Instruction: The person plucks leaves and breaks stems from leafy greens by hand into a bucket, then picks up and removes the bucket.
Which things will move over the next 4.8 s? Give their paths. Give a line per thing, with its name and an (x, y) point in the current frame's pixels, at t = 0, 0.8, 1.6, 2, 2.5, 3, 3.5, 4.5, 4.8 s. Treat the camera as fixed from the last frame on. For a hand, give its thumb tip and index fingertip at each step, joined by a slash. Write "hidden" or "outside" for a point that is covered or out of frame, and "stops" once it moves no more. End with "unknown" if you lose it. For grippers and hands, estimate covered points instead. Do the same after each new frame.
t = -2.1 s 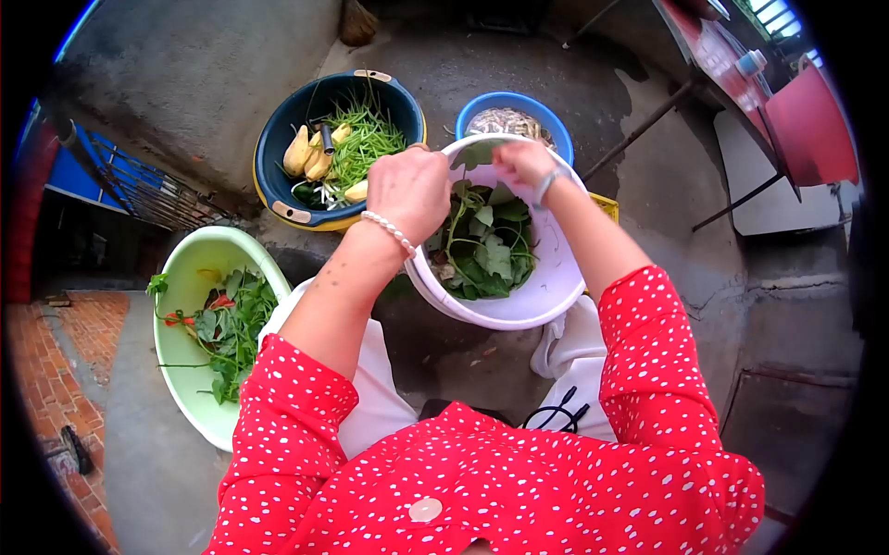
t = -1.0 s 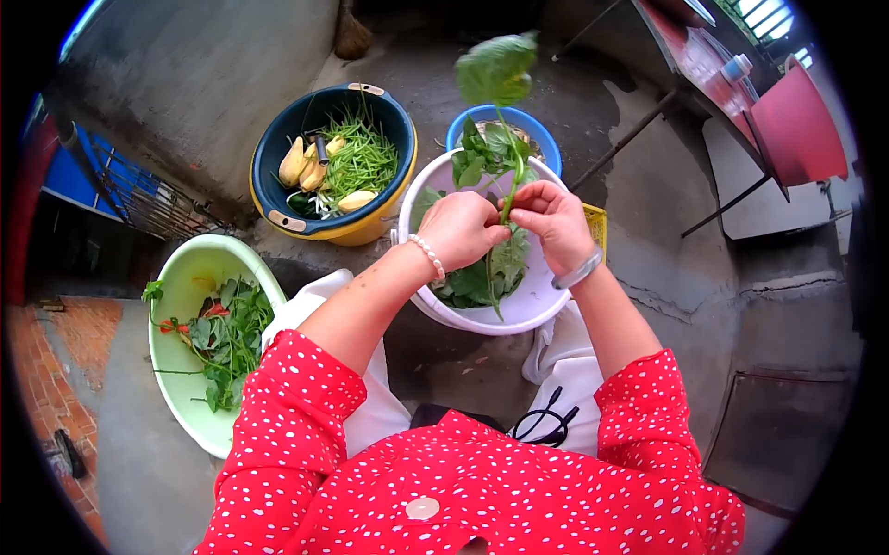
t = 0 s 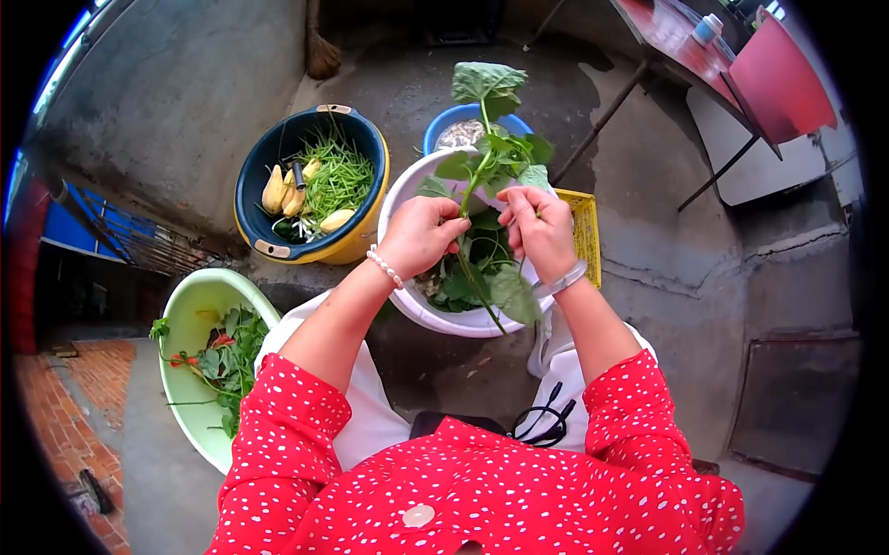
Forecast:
long leafy vine: (465, 205) (473, 286) stops
thin green leaf stalk: (520, 229) (515, 218) (484, 235) (485, 224) (527, 217) (555, 199) (495, 214) (503, 220) (518, 218)
left hand: (466, 225)/(461, 232) (483, 222)/(480, 203) (473, 235)/(474, 230) (477, 225)/(479, 223) (474, 237)/(476, 234) (453, 265)/(455, 263) (484, 216)/(484, 217) (481, 220)/(482, 223) (476, 228)/(478, 232)
right hand: (510, 195)/(501, 204) (541, 172)/(524, 195) (501, 237)/(498, 235) (490, 236)/(483, 221) (533, 199)/(529, 193) (582, 171)/(574, 164) (513, 221)/(506, 212) (515, 210)/(505, 207) (546, 185)/(539, 183)

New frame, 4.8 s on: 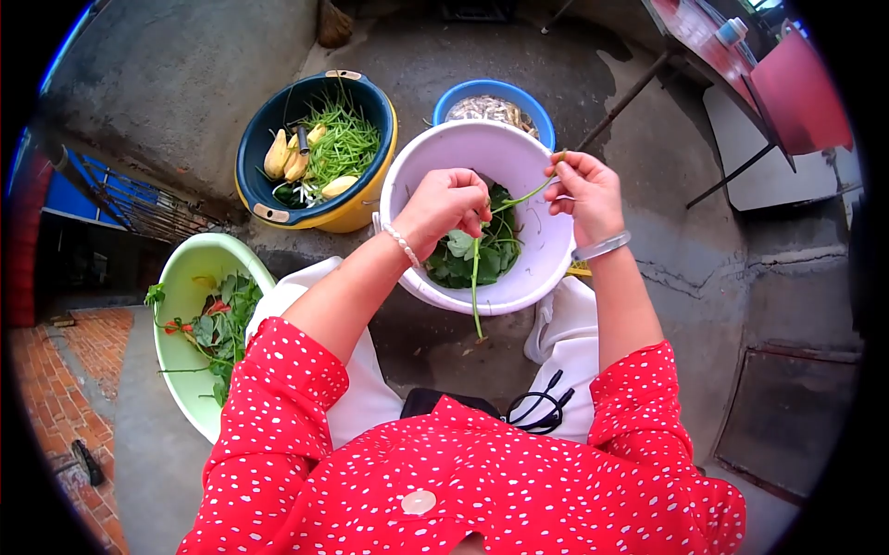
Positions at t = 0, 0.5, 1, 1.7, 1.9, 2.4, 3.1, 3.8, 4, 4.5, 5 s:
thin green leaf stalk: (529, 193) (499, 202) (496, 214) (563, 180) (538, 187) (514, 194) (508, 199) (501, 190) (491, 193) (494, 192) (531, 187)
left hand: (484, 199)/(486, 203) (495, 205)/(491, 203) (487, 214)/(487, 217) (477, 229)/(473, 231) (490, 225)/(487, 221) (480, 208)/(479, 210) (493, 204)/(493, 208) (495, 199)/(492, 197) (492, 206)/(490, 205) (486, 192)/(486, 193) (473, 245)/(478, 235)
right hand: (560, 162)/(553, 159) (509, 207)/(503, 204) (507, 219)/(504, 214) (577, 155)/(569, 152) (565, 160)/(560, 161) (544, 173)/(551, 150) (528, 183)/(526, 184) (505, 192)/(503, 192) (498, 199)/(495, 198) (498, 199)/(496, 203) (528, 181)/(524, 176)

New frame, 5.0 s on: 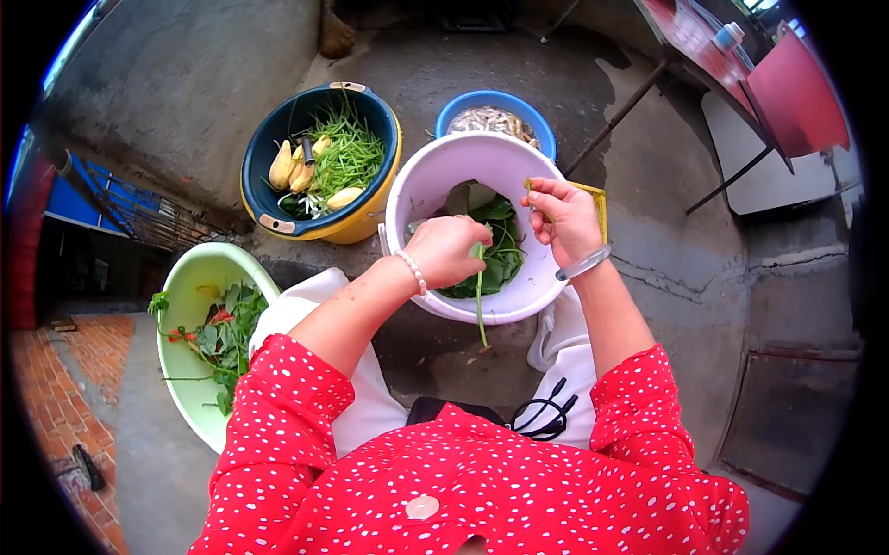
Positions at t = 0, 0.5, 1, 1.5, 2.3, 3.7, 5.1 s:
long leafy vine: (479, 275) (479, 275) (479, 267) (483, 192) (486, 175) (525, 181) (491, 195)
thin green leaf stalk: (535, 198) (412, 153) hidden hidden hidden hidden hidden
left hand: (479, 256)/(483, 246) (448, 263)/(456, 263) (444, 233)/(448, 235) (466, 202)/(450, 203) (480, 206)/(476, 197) (486, 205)/(487, 198) (450, 167)/(448, 166)
right hand: (532, 193)/(528, 188) (400, 140)/(396, 135) (473, 236)/(496, 239) (491, 226)/(486, 212) (528, 203)/(528, 195) (501, 195)/(503, 187) (509, 219)/(505, 208)

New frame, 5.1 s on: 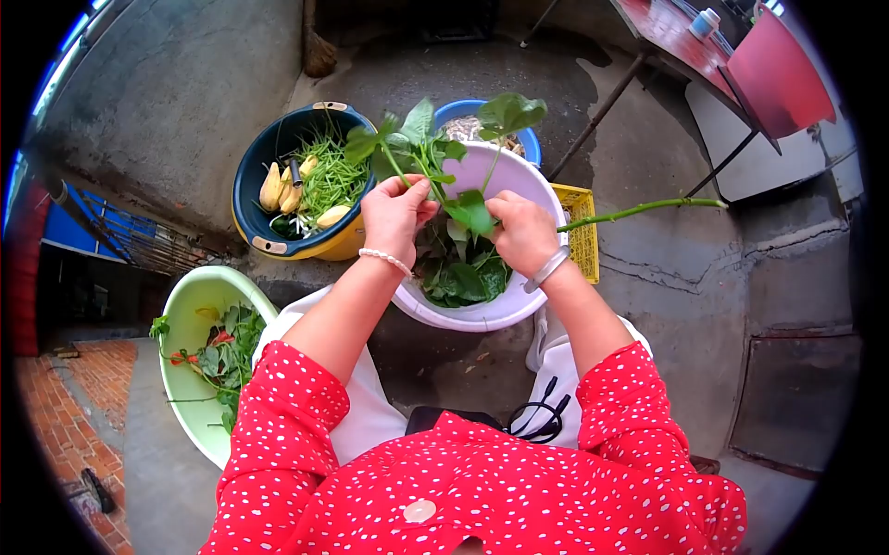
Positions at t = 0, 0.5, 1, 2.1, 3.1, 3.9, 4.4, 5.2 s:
long leafy vine: (465, 205) (466, 199) (457, 199) (142, 320) hidden hidden hidden hidden
green stalk with a broad leaf: (493, 164) (491, 166) (528, 174) (513, 184) (523, 180) (491, 198) (477, 222) (480, 224)
left hand: (427, 180)/(426, 180) (452, 189)/(455, 190) (422, 175)/(432, 181) (144, 327)/(148, 322) (445, 237)/(453, 236) (474, 268)/(477, 258) (474, 213)/(475, 216) (467, 230)/(470, 219)
right hand: (490, 227)/(484, 217) (490, 228)/(484, 218) (489, 205)/(483, 194) (498, 227)/(493, 221) (538, 200)/(525, 187) (509, 228)/(488, 213) (486, 233)/(489, 204) (502, 225)/(498, 217)

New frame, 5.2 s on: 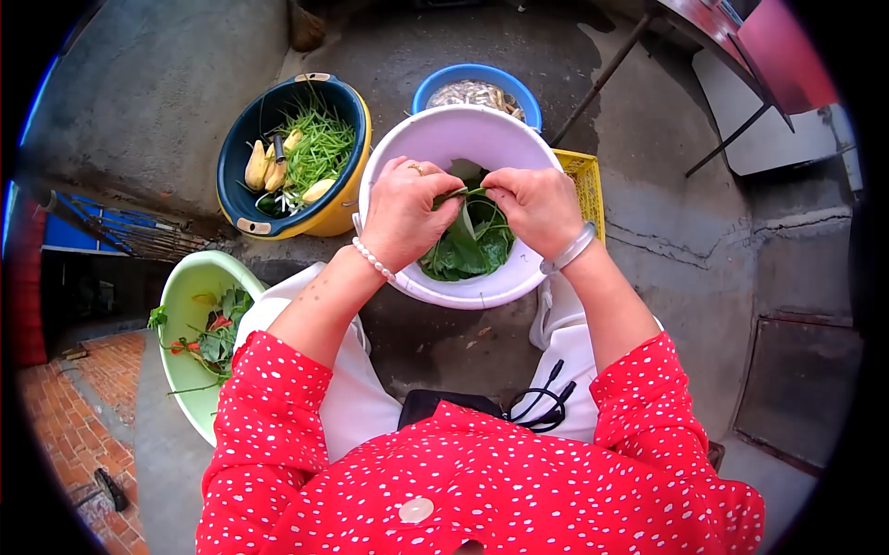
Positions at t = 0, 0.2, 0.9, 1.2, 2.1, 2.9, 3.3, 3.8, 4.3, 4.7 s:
green stalk with a broad leaf: (469, 191) (472, 195) (471, 200) (502, 176) (547, 166) (474, 195) (471, 189) (501, 184) (569, 152) (504, 180)
left hand: (454, 198)/(457, 187) (458, 206)/(458, 192) (461, 203)/(463, 198) (464, 211)/(464, 206) (450, 226)/(449, 223) (464, 192)/(466, 193) (462, 191)/(461, 193) (459, 176)/(464, 175) (448, 181)/(450, 180) (471, 190)/(472, 189)
right hand: (495, 192)/(491, 183) (496, 191)/(491, 185) (484, 205)/(480, 200) (503, 171)/(499, 165) (564, 128)/(557, 120) (490, 197)/(487, 191) (485, 192)/(481, 183) (520, 148)/(515, 145) (596, 122)/(590, 117) (508, 176)/(504, 167)

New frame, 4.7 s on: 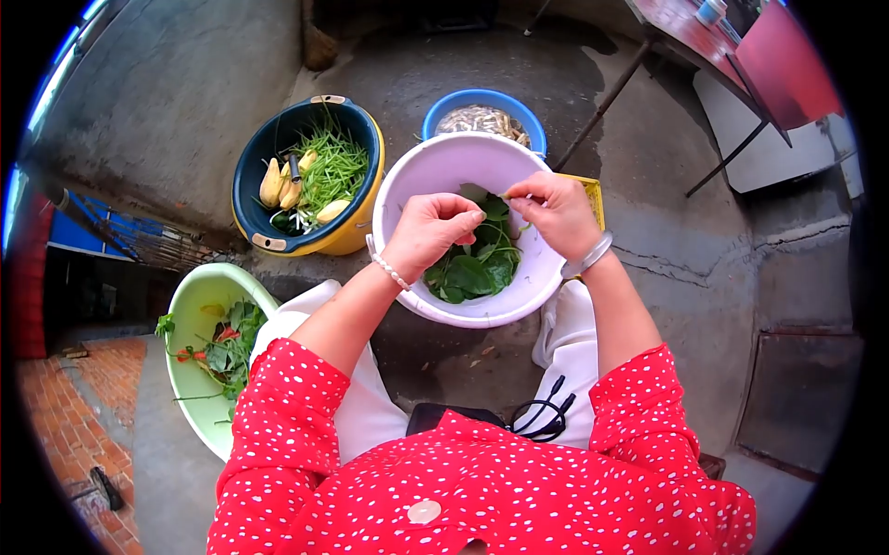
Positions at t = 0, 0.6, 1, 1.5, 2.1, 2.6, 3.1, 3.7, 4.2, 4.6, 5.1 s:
green stalk with a broad leaf: (511, 208) (483, 224) (517, 216) (592, 184) (528, 209) (498, 198) (488, 213) (479, 201) (483, 210) (479, 214) (549, 178)
left hand: (481, 217)/(481, 215) (476, 222)/(479, 223) (474, 234)/(476, 232) (463, 247)/(465, 251) (472, 241)/(472, 236) (474, 237)/(472, 231) (470, 236)/(470, 233) (476, 232)/(470, 229) (482, 227)/(473, 212) (469, 207)/(467, 208) (465, 237)/(456, 239)
right hand: (515, 204)/(511, 195) (495, 223)/(489, 220) (541, 178)/(535, 173) (620, 153)/(614, 148) (550, 171)/(548, 171) (537, 175)/(535, 172) (508, 220)/(506, 214) (569, 162)/(560, 156) (490, 212)/(489, 213) (485, 217)/(485, 221) (559, 162)/(557, 167)

